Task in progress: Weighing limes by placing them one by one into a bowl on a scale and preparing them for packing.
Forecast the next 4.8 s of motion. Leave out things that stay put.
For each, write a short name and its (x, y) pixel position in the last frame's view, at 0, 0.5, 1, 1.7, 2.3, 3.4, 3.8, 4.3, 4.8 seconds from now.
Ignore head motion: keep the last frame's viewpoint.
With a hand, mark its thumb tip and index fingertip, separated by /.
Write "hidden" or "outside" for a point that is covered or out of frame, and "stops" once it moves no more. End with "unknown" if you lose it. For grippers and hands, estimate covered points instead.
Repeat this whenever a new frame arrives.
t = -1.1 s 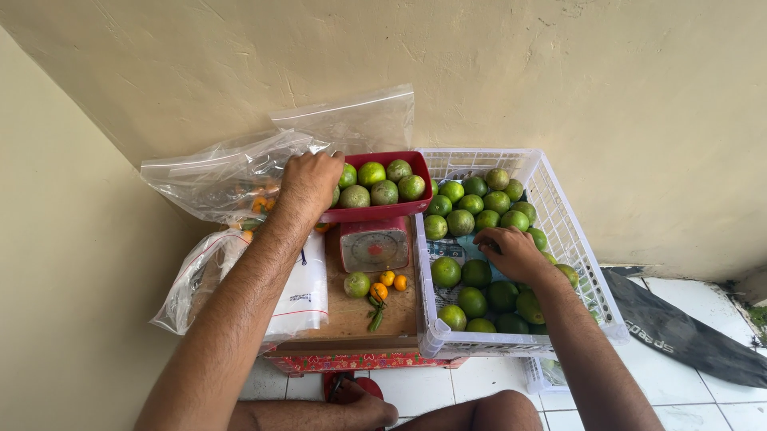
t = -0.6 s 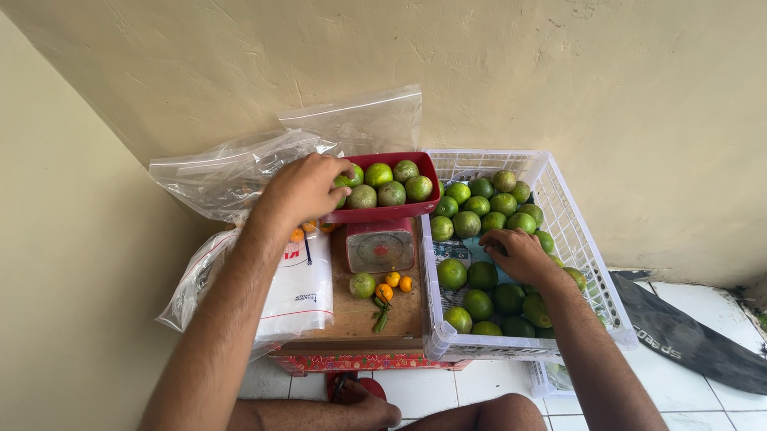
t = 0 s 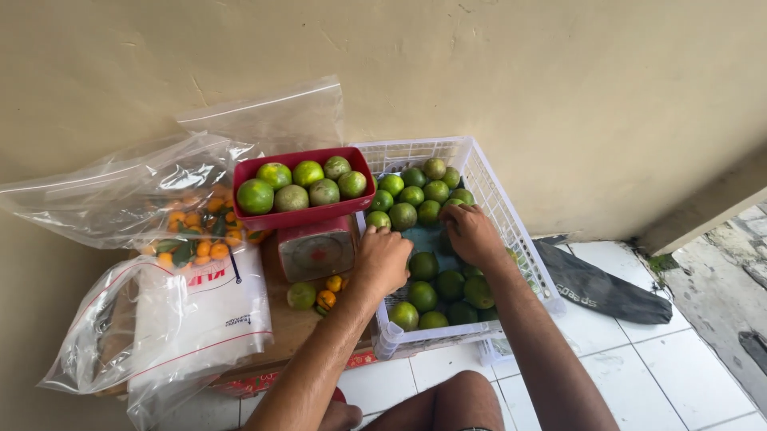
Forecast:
brownish-green lime: (435, 169) (435, 169) (435, 169) (435, 169) (435, 169) (435, 169) (435, 169) (438, 165) (354, 142)
left hand: (409, 272)/(408, 251) (397, 263)/(398, 257) (400, 264)/(403, 245) (398, 259)/(399, 262) (407, 278)/(400, 278) (408, 281)/(405, 279) (406, 276)/(405, 275) (401, 275)/(403, 270) (262, 289)/(252, 310)
right hand: (445, 222)/(442, 218) (448, 225)/(447, 218) (452, 226)/(448, 219) (457, 222)/(454, 198) (456, 222)/(454, 199) (472, 227)/(474, 208) (436, 187)/(432, 170) (434, 179)/(429, 157) (359, 168)/(346, 141)

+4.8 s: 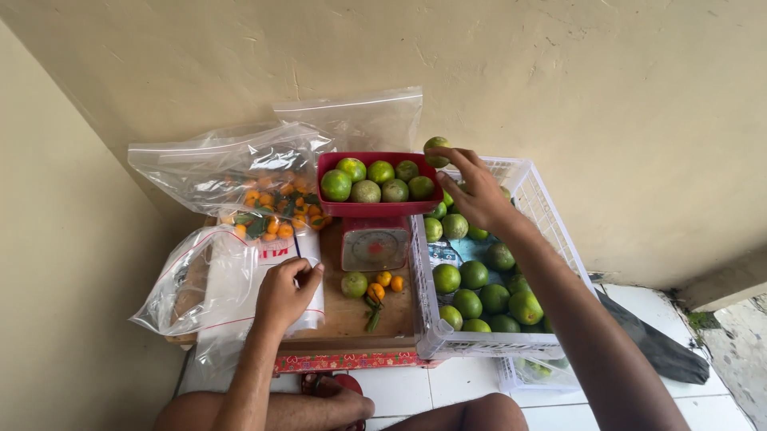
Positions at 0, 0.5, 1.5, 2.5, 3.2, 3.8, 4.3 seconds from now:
brownish-green lime: (437, 151) (407, 157) (400, 168) stops
left hand: (324, 272)/(312, 290) (313, 280)/(301, 294) (312, 280)/(301, 294) (311, 278)/(300, 294) (311, 279)/(301, 293) (309, 247)/(303, 261) (346, 194)/(324, 179)
right hand: (439, 175)/(429, 149) (408, 181)/(396, 158) (414, 175)/(404, 151) (406, 177)/(399, 152) (488, 204)/(485, 178) (497, 278)/(492, 266) (505, 279)/(498, 271)

